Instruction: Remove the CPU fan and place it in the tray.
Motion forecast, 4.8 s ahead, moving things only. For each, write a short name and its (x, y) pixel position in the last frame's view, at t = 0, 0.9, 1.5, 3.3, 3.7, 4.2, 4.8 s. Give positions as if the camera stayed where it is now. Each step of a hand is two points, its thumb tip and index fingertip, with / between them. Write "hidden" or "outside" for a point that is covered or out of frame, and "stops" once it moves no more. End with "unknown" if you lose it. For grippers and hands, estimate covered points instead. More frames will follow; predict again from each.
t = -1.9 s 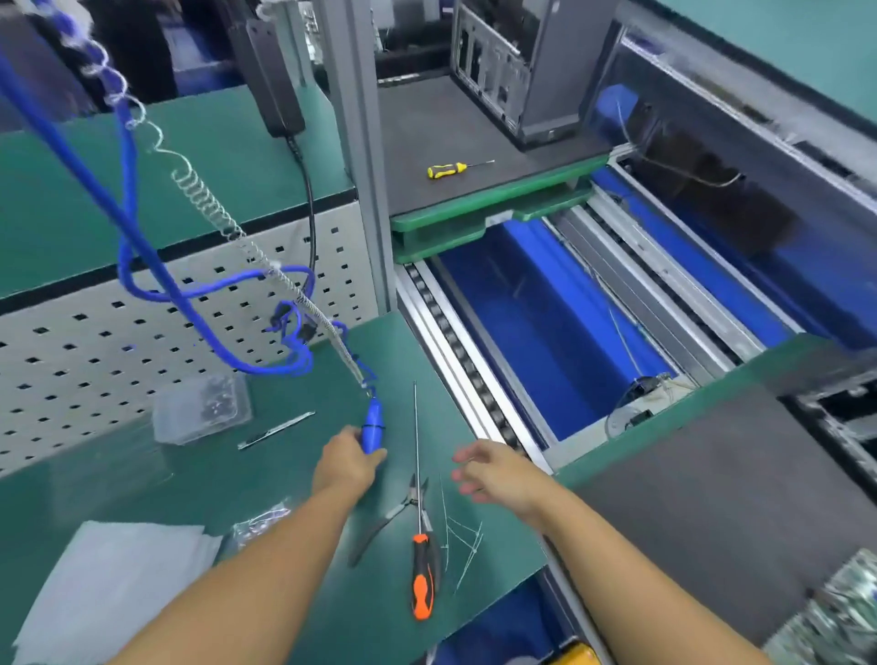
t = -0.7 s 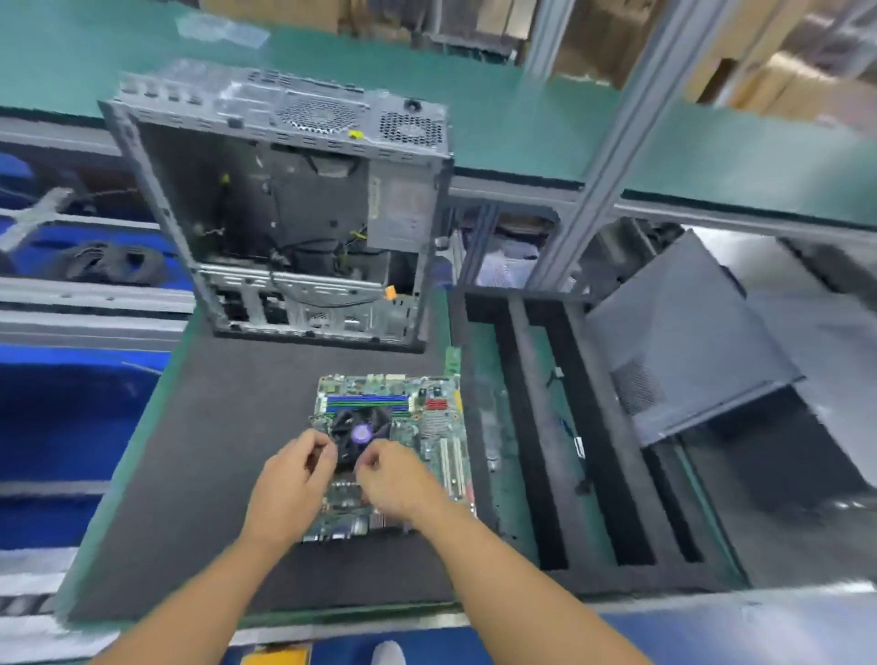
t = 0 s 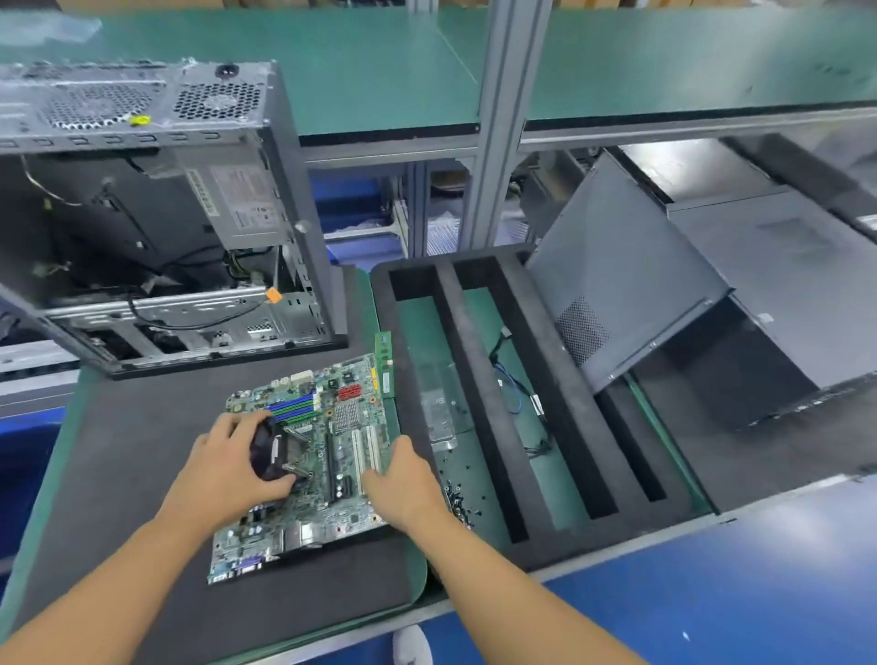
green motherboard with CPU fan: (304, 466) (251, 477) (233, 488) stops
yellow-handled screwdriver: outside outside outside hidden hidden outside (217, 406)
left hand: (296, 479)/(268, 415) (195, 494)/(177, 478) outside unknown
right hand: (369, 468)/(390, 455) (237, 484)/(235, 482) outside unknown

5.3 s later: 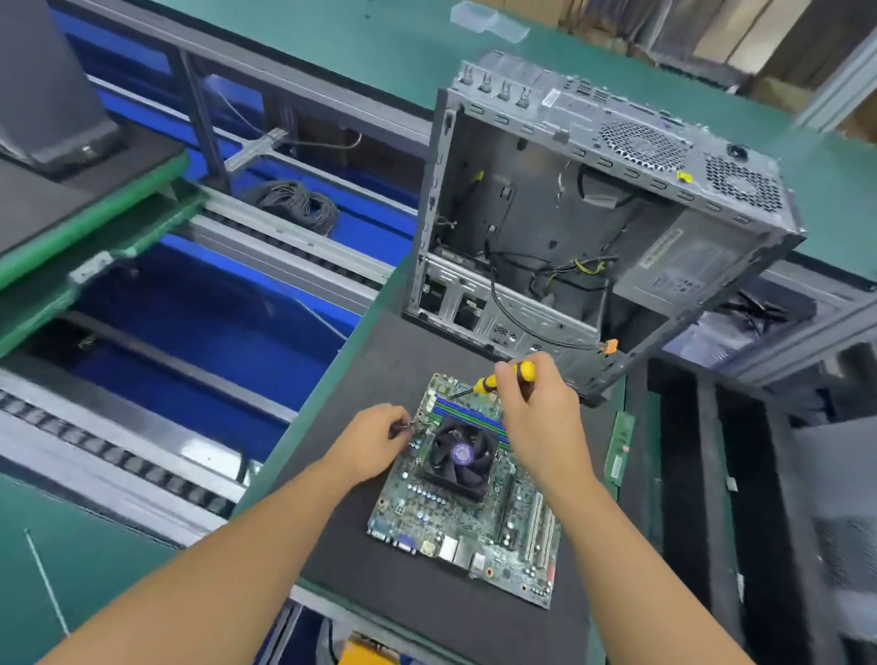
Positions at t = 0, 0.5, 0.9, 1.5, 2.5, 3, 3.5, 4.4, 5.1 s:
yellow-handled screwdriver: (502, 380) (454, 354) (446, 342) (439, 355) (428, 360) (413, 369) (408, 377) (434, 365) (401, 360)
left hand: (405, 433)/(405, 432) (413, 440)/(427, 425) (414, 426)/(425, 413) (424, 430)/(431, 420) (427, 438)/(426, 427) stops
right hand: (503, 362)/(511, 385) (459, 361)/(472, 370) (461, 357)/(476, 364) (455, 368)/(468, 374) (438, 372)/(460, 375) (434, 377)/(445, 374) (433, 388)/(444, 379) (440, 361)/(445, 357) (424, 337)/(431, 369)

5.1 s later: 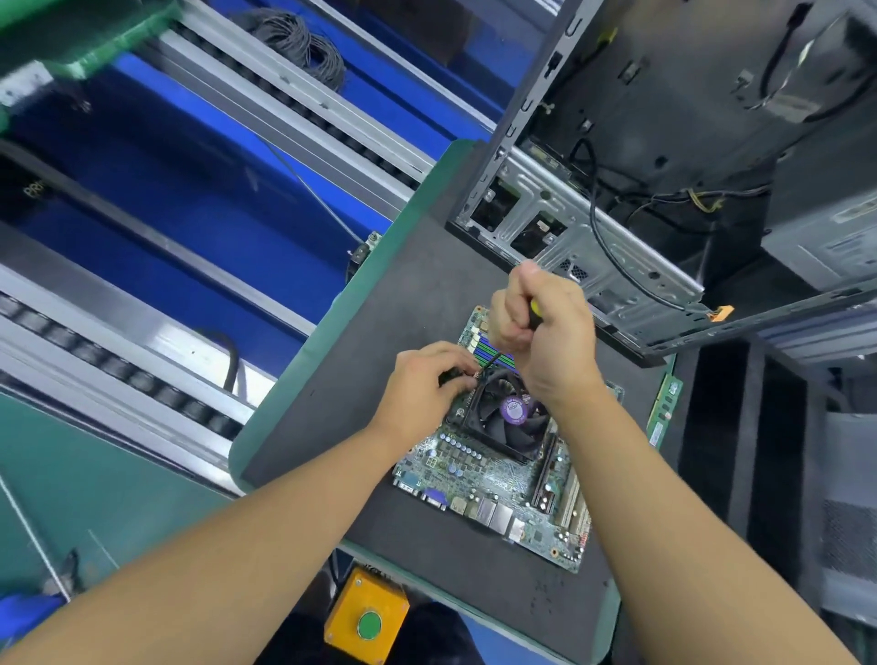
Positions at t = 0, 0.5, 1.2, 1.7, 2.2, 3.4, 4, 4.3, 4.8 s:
yellow-handled screwdriver: (526, 319) (527, 326) (495, 338) (505, 346) (514, 337) (526, 366) (512, 356) stops
right hand: (514, 272)/(523, 320) (544, 255)/(531, 304) (484, 280)/(479, 320) (502, 264)/(518, 322) (548, 264)/(511, 328) (532, 347)/(556, 344) (523, 339)/(534, 333) (508, 332)/(513, 314) (521, 324)/(536, 345)

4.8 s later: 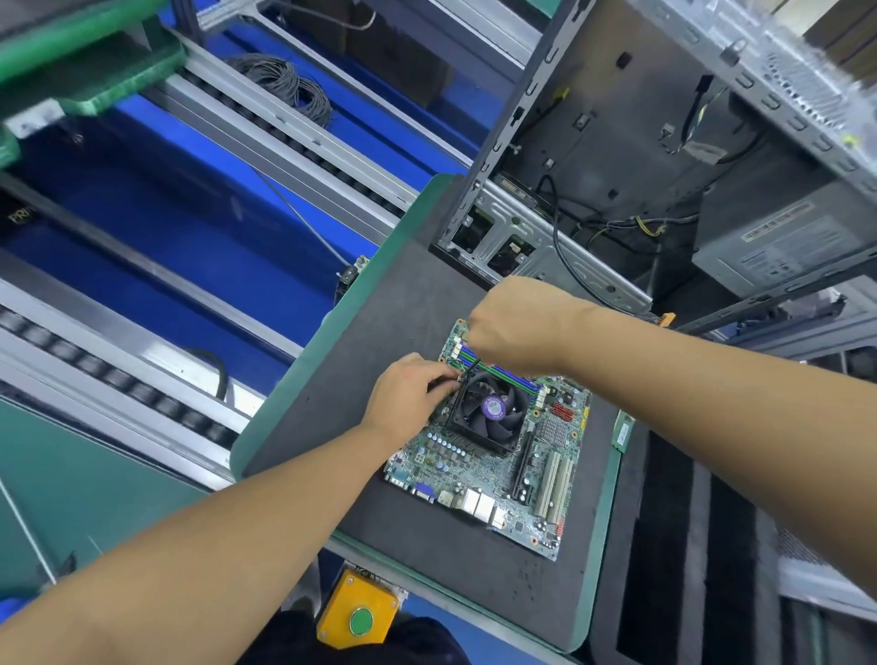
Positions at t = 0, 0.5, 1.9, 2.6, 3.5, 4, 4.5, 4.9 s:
yellow-handled screwdriver: (486, 354) (533, 347) (515, 350) (499, 359) (533, 344) (514, 357) (470, 362) (485, 354)
right hand: (497, 327)/(510, 342) (499, 349)/(529, 366) (497, 341)/(507, 357) (522, 348)/(519, 353) (504, 355)/(524, 365) (492, 353)/(522, 369) (471, 327)/(479, 342) (497, 334)/(508, 344)

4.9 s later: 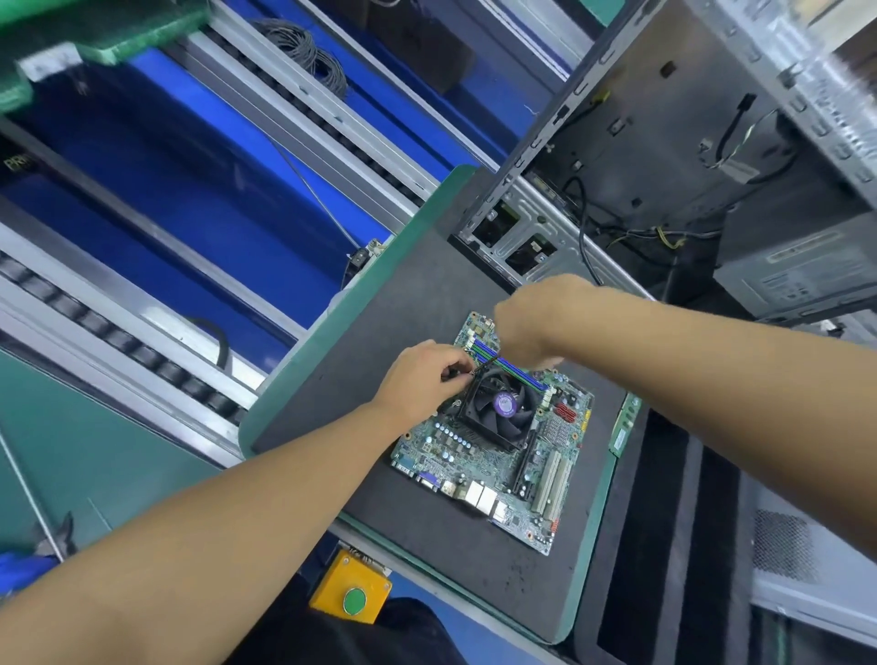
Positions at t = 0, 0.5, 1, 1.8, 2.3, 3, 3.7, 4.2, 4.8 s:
yellow-handled screwdriver: (507, 350) (537, 351) (506, 350) (541, 342) (523, 350) (536, 347) (549, 344) (518, 353) (517, 349)
right hand: (521, 331)/(531, 342) (517, 352)/(537, 367) (522, 332)/(534, 334) (521, 345)/(530, 354) (512, 349)/(532, 371) (540, 320)/(544, 341) (529, 347)/(548, 373) (521, 349)/(538, 349) (516, 337)/(529, 348)

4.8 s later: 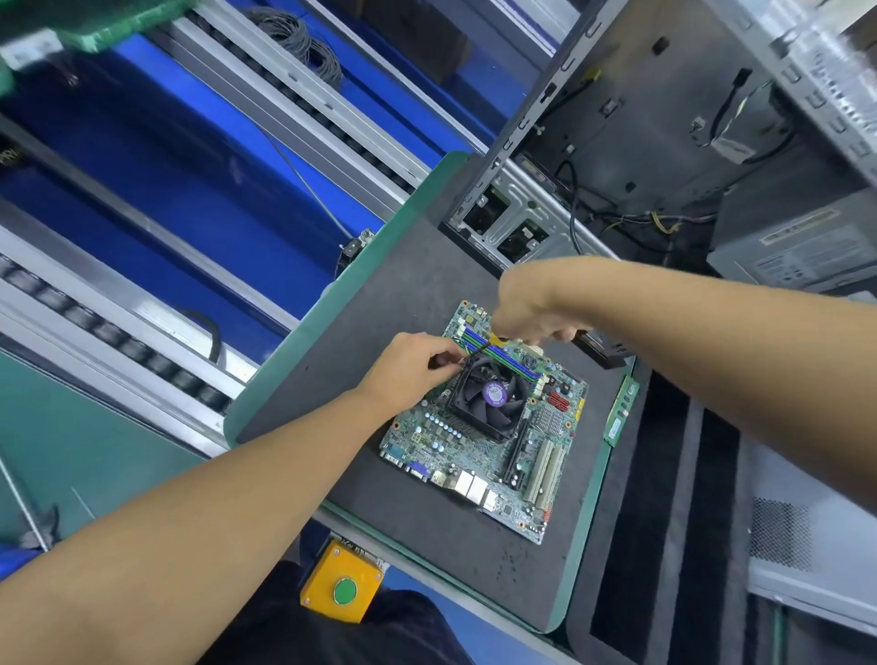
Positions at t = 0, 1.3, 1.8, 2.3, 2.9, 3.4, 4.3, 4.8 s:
yellow-handled screwdriver: (504, 336) (513, 324) (491, 335) (505, 336) (490, 335) (525, 333) (502, 342) (504, 342)
left hand: (455, 368)/(459, 358) (450, 370)/(455, 364) (430, 360)/(449, 360) (450, 367)/(448, 367) (451, 361)/(449, 360) (455, 364)/(447, 359) stops
right hand: (504, 324)/(516, 335) (509, 322)/(512, 331) (510, 313)/(508, 320) (502, 323)/(510, 336) (508, 321)/(512, 324) (519, 330)/(522, 340) (504, 319)/(518, 334) (507, 329)/(506, 354)

